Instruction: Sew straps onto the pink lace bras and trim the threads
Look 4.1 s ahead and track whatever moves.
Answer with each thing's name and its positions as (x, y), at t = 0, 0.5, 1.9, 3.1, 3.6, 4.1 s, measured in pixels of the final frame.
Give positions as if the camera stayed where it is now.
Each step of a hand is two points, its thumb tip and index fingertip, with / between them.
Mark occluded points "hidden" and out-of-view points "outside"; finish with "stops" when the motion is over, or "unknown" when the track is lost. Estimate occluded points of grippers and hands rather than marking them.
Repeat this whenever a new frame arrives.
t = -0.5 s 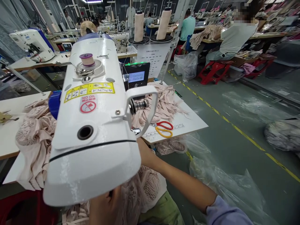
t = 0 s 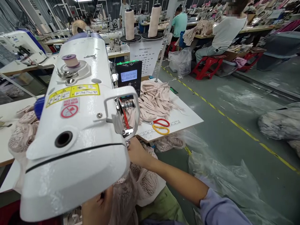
pink lace bra: (126, 197) (125, 195) (133, 207) (140, 159) (143, 160) (146, 162)
left hand: (110, 181)/(111, 171) (111, 179)/(115, 172) (130, 200)/(131, 206) (146, 179)/(145, 171) unknown

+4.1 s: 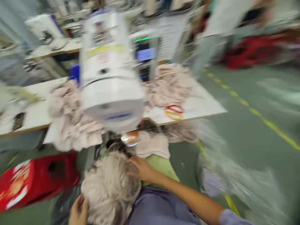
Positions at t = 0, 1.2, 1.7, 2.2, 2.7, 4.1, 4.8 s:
pink lace bra: (110, 191) (110, 201) (108, 205) (108, 205) (109, 201) (108, 205) (107, 208)
left hand: (69, 205)/(65, 219) (112, 191)/(113, 181) (115, 186)/(119, 193) (115, 189)/(121, 195) (113, 190)/(121, 198) (113, 185)/(115, 202) (114, 186)/(114, 201)
right hand: (128, 172)/(127, 165) (120, 180)/(120, 180) (118, 189)/(120, 184) (118, 188)/(118, 182) (128, 160)/(133, 167) (120, 191)/(122, 190) (119, 194)/(122, 191)

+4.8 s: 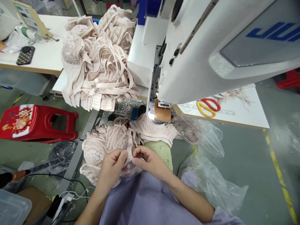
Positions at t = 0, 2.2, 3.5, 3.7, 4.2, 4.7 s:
pink lace bra: (127, 169) (172, 129) (156, 131) stops
pink lace bra: hidden (98, 154) (107, 160) (105, 162) (111, 164) (113, 163)
left hand: (128, 151)/(124, 164) (159, 133)/(158, 122) (76, 150)/(77, 149) (72, 152)/(71, 150) (124, 162)/(127, 158) (125, 160)/(127, 161)
right hand: (131, 159)/(133, 158) (170, 132)/(176, 121) (129, 144)/(129, 148) (128, 154)/(137, 159) (126, 163)/(131, 170) (127, 158)/(125, 154)

